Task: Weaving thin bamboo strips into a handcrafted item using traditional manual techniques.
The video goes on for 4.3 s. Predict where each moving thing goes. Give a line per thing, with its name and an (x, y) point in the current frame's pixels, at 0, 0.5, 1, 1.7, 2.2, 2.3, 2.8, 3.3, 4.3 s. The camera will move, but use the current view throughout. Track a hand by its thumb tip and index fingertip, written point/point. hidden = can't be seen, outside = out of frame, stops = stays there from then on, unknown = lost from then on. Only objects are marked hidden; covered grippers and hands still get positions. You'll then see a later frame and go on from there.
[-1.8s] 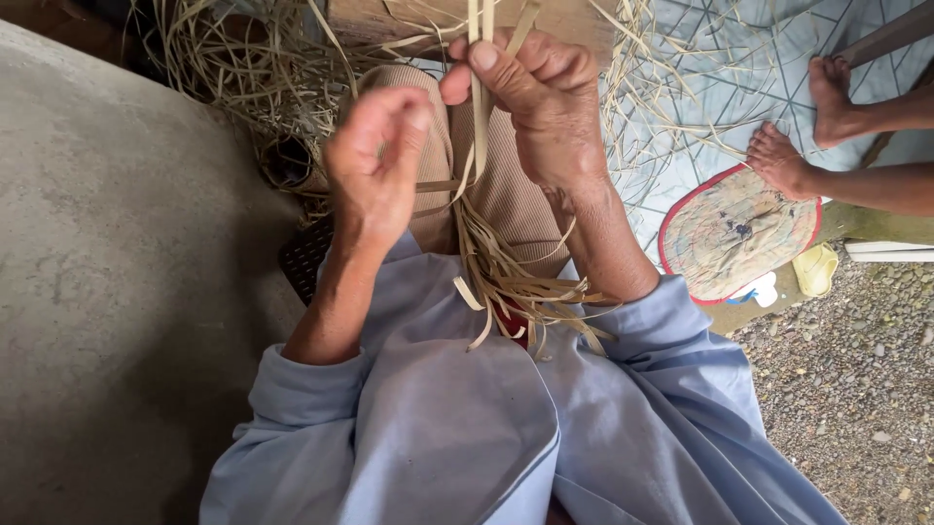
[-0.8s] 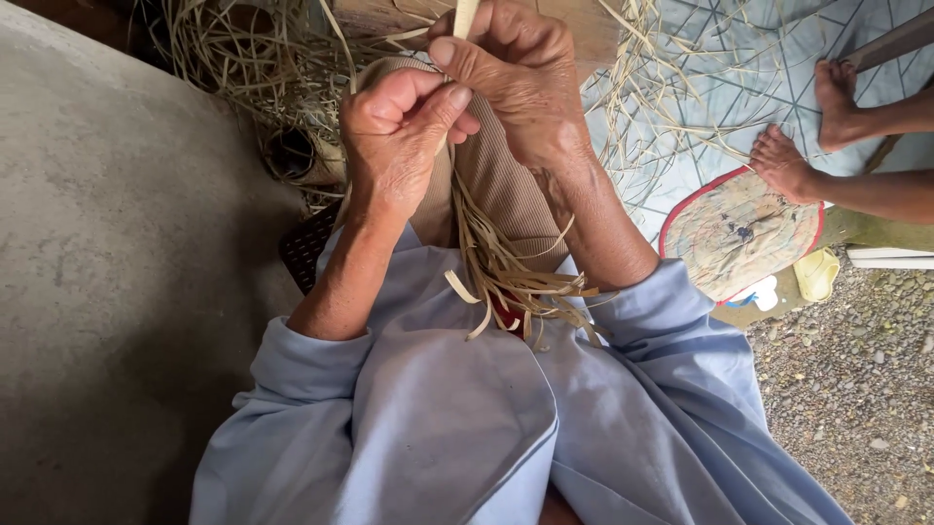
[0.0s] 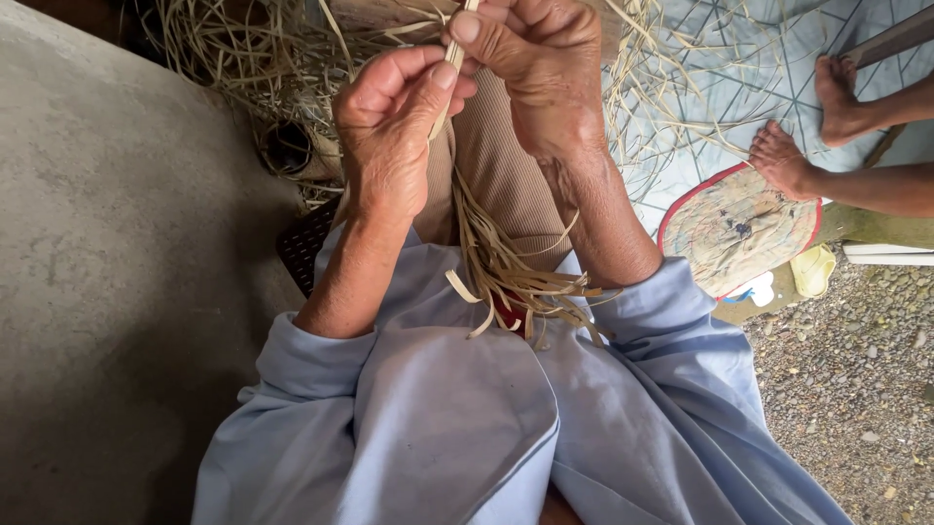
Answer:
long thin bamboo strips: (454, 55) (457, 57) (442, 75) (493, 100) (475, 138) (475, 140) (470, 154) (468, 143) (577, 139)
left hand: (450, 70)/(449, 53) (445, 68)/(442, 56) (444, 81)/(434, 65) (475, 117)/(474, 95) (461, 141)/(459, 140) (458, 144)/(457, 140) (458, 157)/(460, 152) (450, 137)/(454, 140) (480, 341)/(418, 349)
right hand: (455, 22)/(465, 35) (457, 26)/(475, 45) (564, 9)/(603, 43) (494, 109)/(494, 108) (472, 145)/(478, 149) (471, 147)/(481, 155) (465, 171)/(474, 174) (467, 144)/(470, 154) (573, 124)/(565, 132)

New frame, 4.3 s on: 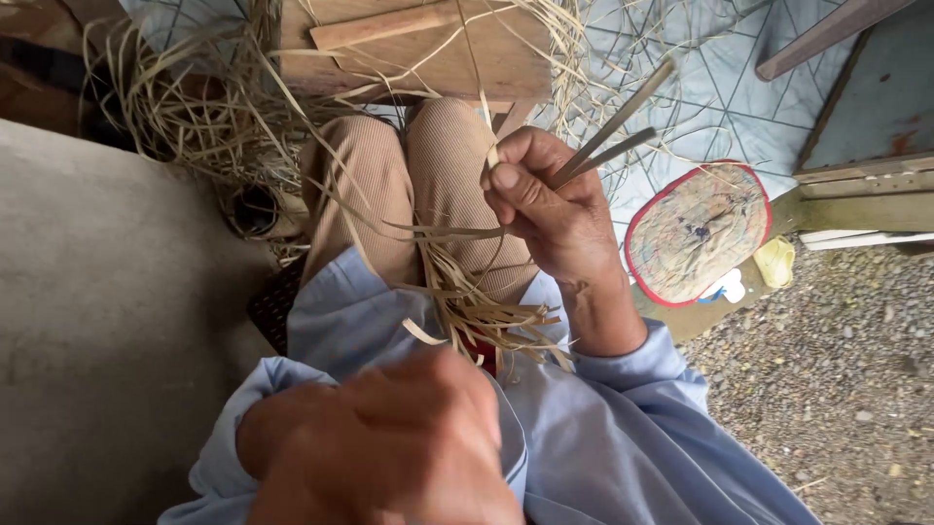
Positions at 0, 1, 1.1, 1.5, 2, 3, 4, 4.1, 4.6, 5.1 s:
long thin bamboo strips: (504, 182) (515, 202) (512, 197) (510, 184) (508, 196) (462, 230) (450, 241) (447, 238) (442, 224) (436, 220)
left hand: (410, 387)/(362, 402) (372, 143)/(376, 151) (365, 147)/(371, 154) (446, 233)/(453, 229) (415, 206)/(430, 193) (459, 237)/(462, 236) (444, 242)/(444, 242) (443, 243)/(444, 242) (437, 230)/(438, 229) (433, 222)/(432, 217)
right hand: (497, 171)/(493, 177) (489, 176)/(479, 185) (487, 178)/(480, 185) (485, 165)/(477, 164) (488, 176)/(477, 182) (462, 224)/(468, 231) (448, 237)/(462, 235) (447, 237)/(462, 235) (441, 224)/(458, 225) (435, 215)/(451, 215)

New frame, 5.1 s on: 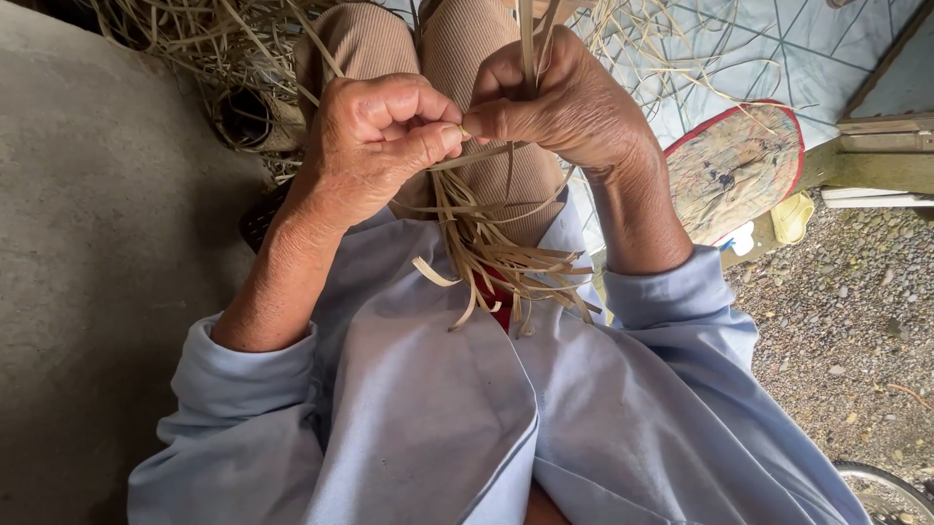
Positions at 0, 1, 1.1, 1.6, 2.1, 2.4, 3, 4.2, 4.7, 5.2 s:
long thin bamboo strips: (466, 133) (469, 137) (468, 132) (471, 139) (468, 140) (465, 133) (447, 132) (468, 114) (465, 112) (500, 98)
left hand: (462, 135)/(461, 129) (466, 140)/(463, 137) (465, 136)/(460, 132) (469, 144)/(468, 139) (462, 143)/(461, 141) (464, 137)/(460, 136) (442, 135)/(441, 137) (432, 127)/(451, 133) (442, 133)/(443, 132) (500, 116)/(477, 130)
right hand: (465, 126)/(483, 129) (465, 132)/(483, 130) (464, 126)/(480, 126) (471, 134)/(478, 126) (464, 133)/(474, 131) (460, 131)/(471, 134) (451, 122)/(457, 117) (472, 111)/(471, 101) (481, 131)/(483, 94) (502, 81)/(506, 101)

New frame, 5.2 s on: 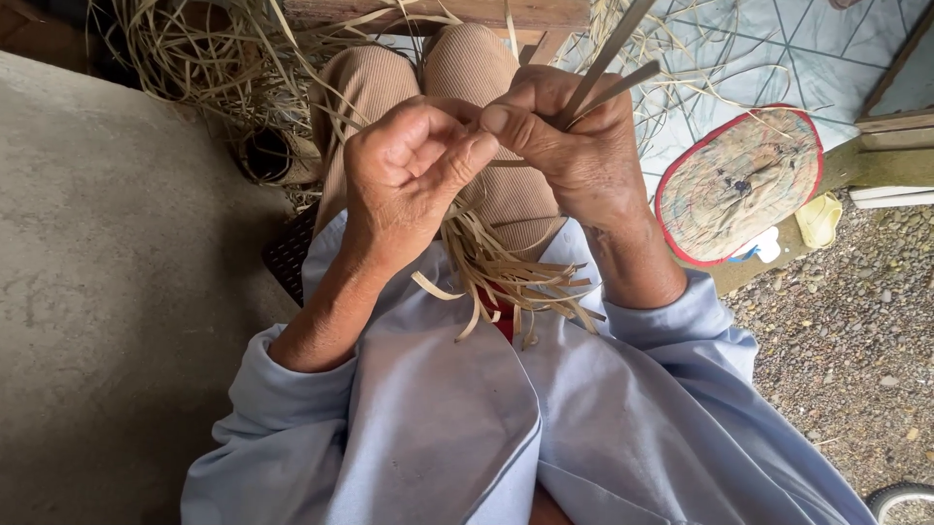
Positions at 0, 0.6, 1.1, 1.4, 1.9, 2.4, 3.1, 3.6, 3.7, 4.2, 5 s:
long thin bamboo strips: (485, 128) (510, 126) (503, 126) (498, 122) (523, 108) (521, 81) (455, 106) (489, 56) (495, 46) (489, 73) (459, 86)
left hand: (484, 145)/(466, 158) (483, 166)/(468, 186) (473, 152)/(476, 163) (490, 144)/(480, 151) (438, 134)/(450, 133) (222, 140)/(224, 142) (296, 35)/(260, 36) (443, 178)/(444, 179) (440, 182)/(438, 184) (445, 210)/(440, 207) (423, 217)/(449, 200)
right hand: (486, 113)/(491, 130) (526, 79)/(523, 97) (499, 107)/(510, 131) (496, 117)/(505, 140) (625, 36)/(638, 76) outside/(744, 52) outside/(569, 30) unknown

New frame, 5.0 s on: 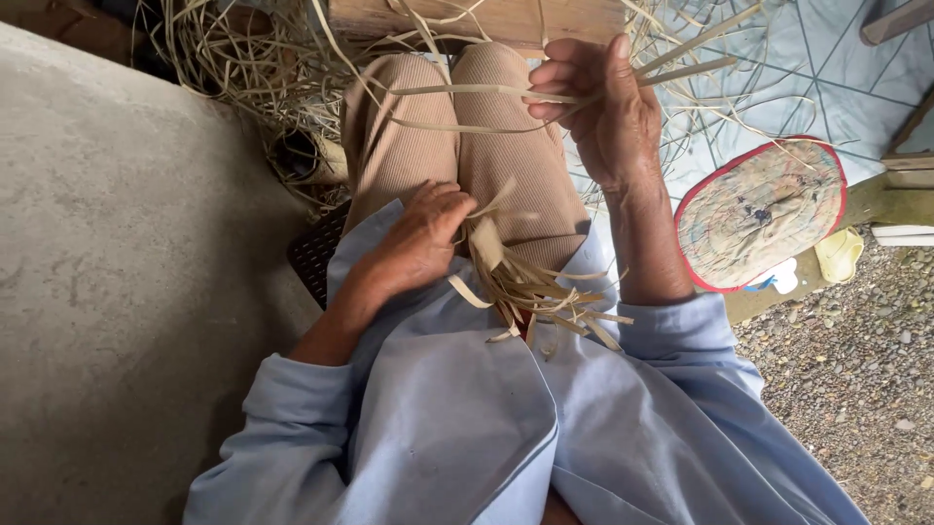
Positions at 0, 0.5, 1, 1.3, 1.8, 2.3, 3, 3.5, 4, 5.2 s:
long thin bamboo strips: (489, 102) (482, 125) (463, 126) (470, 135) (464, 135) (503, 149) (526, 138) (498, 134) (482, 124) (480, 114)
left hand: (442, 226)/(469, 210) (406, 121)/(393, 116) (343, 109)/(343, 113) (387, 109)/(388, 116) (456, 111)/(450, 116) (444, 146)/(405, 179) (480, 165)/(477, 179) (467, 158)/(472, 164) (441, 143)/(445, 140) (455, 96)/(449, 107)
right hand: (621, 43)/(549, 53) (612, 67)/(543, 76) (587, 92)/(530, 100) (566, 92)/(529, 114) (478, 129)/(471, 137) (643, 27)/(606, 52) (651, 23)/(621, 44) (527, 128)/(521, 115) (524, 92)/(507, 92) (489, 116)/(492, 127)

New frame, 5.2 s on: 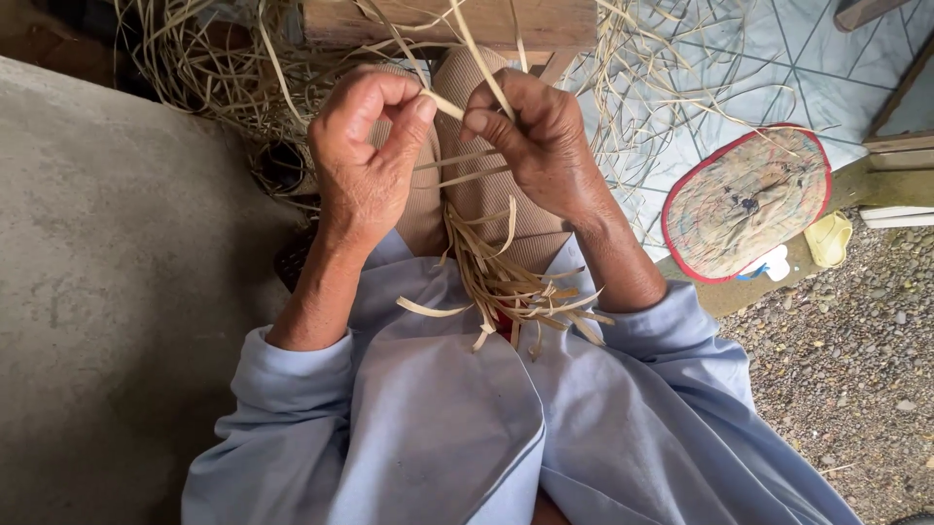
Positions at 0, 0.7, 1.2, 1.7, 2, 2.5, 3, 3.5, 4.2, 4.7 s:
long thin bamboo strips: (452, 111) (468, 139) (469, 142) (471, 156) (479, 150) (478, 154) (470, 170) stops
left hand: (426, 94)/(421, 105) (453, 138)/(461, 138) (465, 151)/(466, 148) (473, 165)/(465, 164) (464, 150)/(477, 152) (475, 159)/(474, 155) (466, 171)/(463, 172) stops
right hand: (462, 113)/(466, 124) (472, 132)/(473, 134) (470, 140)/(476, 134) (469, 161)/(471, 152) (484, 146)/(487, 142) (480, 144)/(483, 139) (472, 165)/(473, 147) (467, 172)/(471, 157) (462, 167)/(469, 159) (462, 169)/(476, 167)

